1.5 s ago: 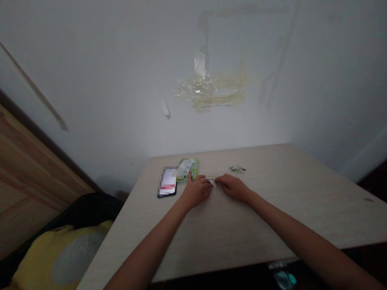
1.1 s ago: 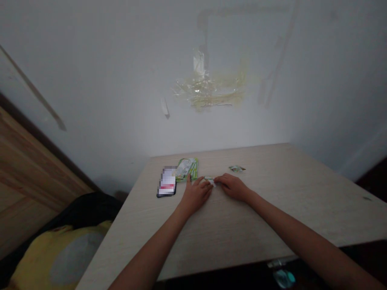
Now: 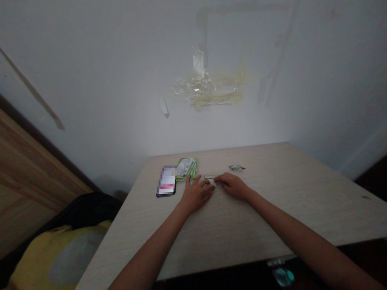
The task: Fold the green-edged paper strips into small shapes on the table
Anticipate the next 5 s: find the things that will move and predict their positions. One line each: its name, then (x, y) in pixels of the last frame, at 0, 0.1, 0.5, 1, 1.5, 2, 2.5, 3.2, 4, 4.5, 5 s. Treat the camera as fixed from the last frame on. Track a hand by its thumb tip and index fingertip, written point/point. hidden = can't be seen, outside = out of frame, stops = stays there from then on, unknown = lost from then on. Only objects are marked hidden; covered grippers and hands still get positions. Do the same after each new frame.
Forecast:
left hand: (211, 193)/(216, 189) (211, 193)/(216, 189) (210, 193)/(215, 186) (211, 193)/(215, 187) (211, 193)/(216, 187) (210, 190)/(214, 185) (210, 189)/(212, 185) (206, 183)/(206, 179) (208, 189)/(210, 183) stops

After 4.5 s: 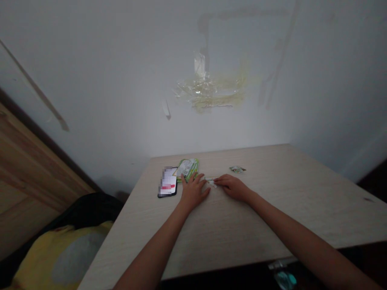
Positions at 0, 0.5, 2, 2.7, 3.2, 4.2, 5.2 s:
left hand: (209, 189)/(208, 182) (208, 190)/(208, 183) (214, 193)/(216, 189) (212, 191)/(214, 188) (207, 186)/(208, 183) (213, 194)/(216, 188) (208, 189)/(208, 184)

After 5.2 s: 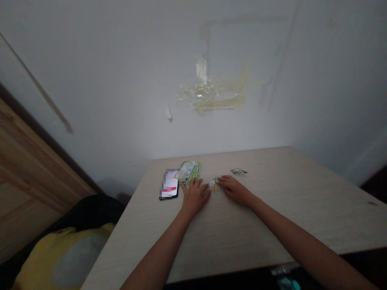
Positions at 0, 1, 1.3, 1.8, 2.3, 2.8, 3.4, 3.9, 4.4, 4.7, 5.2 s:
right hand: (225, 189)/(215, 183) (223, 191)/(217, 188) (221, 192)/(216, 190) (220, 192)/(216, 190) (219, 193)/(215, 190) (219, 193)/(215, 191) (218, 188)/(216, 188) (218, 187)/(215, 186) (218, 186)/(217, 186) (219, 185)/(217, 185) (218, 191)/(214, 192)

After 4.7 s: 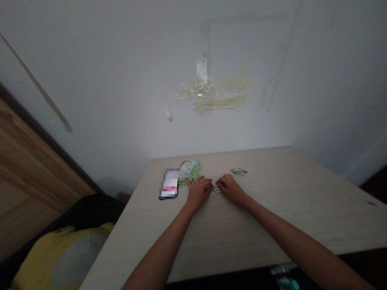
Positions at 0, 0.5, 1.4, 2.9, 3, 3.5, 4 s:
right hand: (218, 185)/(217, 184) (218, 191)/(214, 192) (220, 187)/(215, 186) (221, 187)/(218, 186) (221, 187)/(218, 186) (219, 181)/(219, 181) (222, 180)/(220, 180)

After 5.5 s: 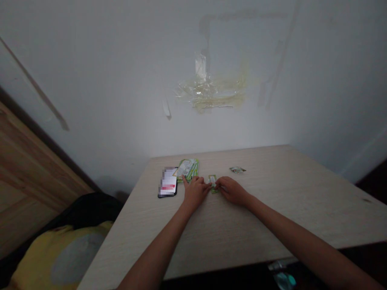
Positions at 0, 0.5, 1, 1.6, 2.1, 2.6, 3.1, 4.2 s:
right hand: (222, 189)/(217, 190) (223, 192)/(219, 194) (222, 185)/(219, 183) (223, 187)/(218, 186) (222, 185)/(218, 184) (219, 178)/(217, 178) (217, 177)/(215, 177) (218, 183)/(216, 184)

